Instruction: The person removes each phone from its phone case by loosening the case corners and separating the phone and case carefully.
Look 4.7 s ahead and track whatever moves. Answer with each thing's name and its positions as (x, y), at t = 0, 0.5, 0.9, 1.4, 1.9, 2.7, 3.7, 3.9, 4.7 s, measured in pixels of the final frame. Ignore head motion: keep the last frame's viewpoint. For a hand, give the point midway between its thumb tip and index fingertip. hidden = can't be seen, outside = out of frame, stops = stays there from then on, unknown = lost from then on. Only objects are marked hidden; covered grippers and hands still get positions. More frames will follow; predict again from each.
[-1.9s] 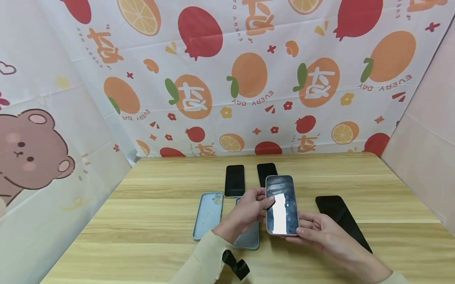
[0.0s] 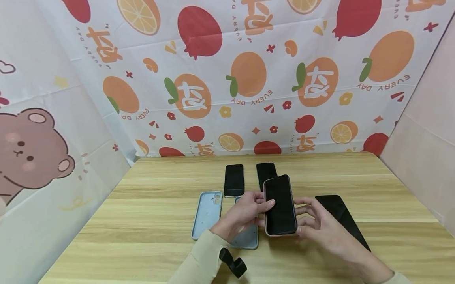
dark blue smartphone: (280, 205) (281, 206) (284, 209) (289, 210) (294, 202) (301, 180) stops
pink phone case: (280, 207) (281, 208) (269, 206) (270, 206) (276, 205) (284, 218) (283, 223) (284, 223) (279, 211)
left hand: (264, 201) (264, 203) (264, 204) (265, 201) (263, 197) (266, 204) (261, 215) (262, 214) (284, 211)
right hand: (283, 216) (285, 222) (280, 221) (282, 217) (294, 207) (298, 182) (298, 176) (300, 175) (320, 190)

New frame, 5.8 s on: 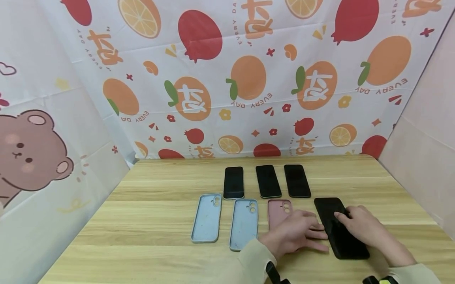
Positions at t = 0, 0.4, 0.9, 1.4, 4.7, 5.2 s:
large black smartphone: (340, 228) (341, 228) (339, 226) (324, 226) (314, 213) (305, 206)
black phone case: (340, 228) (341, 228) (337, 228) (323, 227) (314, 214) (305, 208)
left hand: (309, 221) (310, 220) (314, 225) (312, 220) (298, 205) (292, 200)
right hand: (328, 217) (329, 215) (321, 217) (313, 217) unknown

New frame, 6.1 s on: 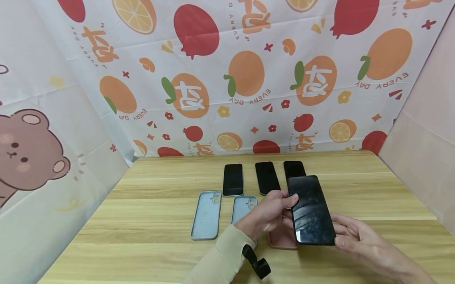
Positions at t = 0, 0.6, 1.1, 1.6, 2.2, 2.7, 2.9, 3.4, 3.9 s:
large black smartphone: (311, 210) (313, 207) (314, 208) (317, 209) (326, 208) (334, 201) (340, 196) (336, 184) hidden
black phone case: (311, 211) (312, 210) (294, 212) (299, 215) (309, 215) (313, 208) (314, 207) (320, 216) hidden
left hand: (290, 198) (293, 199) (291, 198) (293, 196) (293, 198) (294, 195) (289, 193) (299, 203) unknown
right hand: (317, 226) (322, 223) (319, 214) (320, 213) (330, 212) (342, 207) (347, 202) (338, 187) unknown

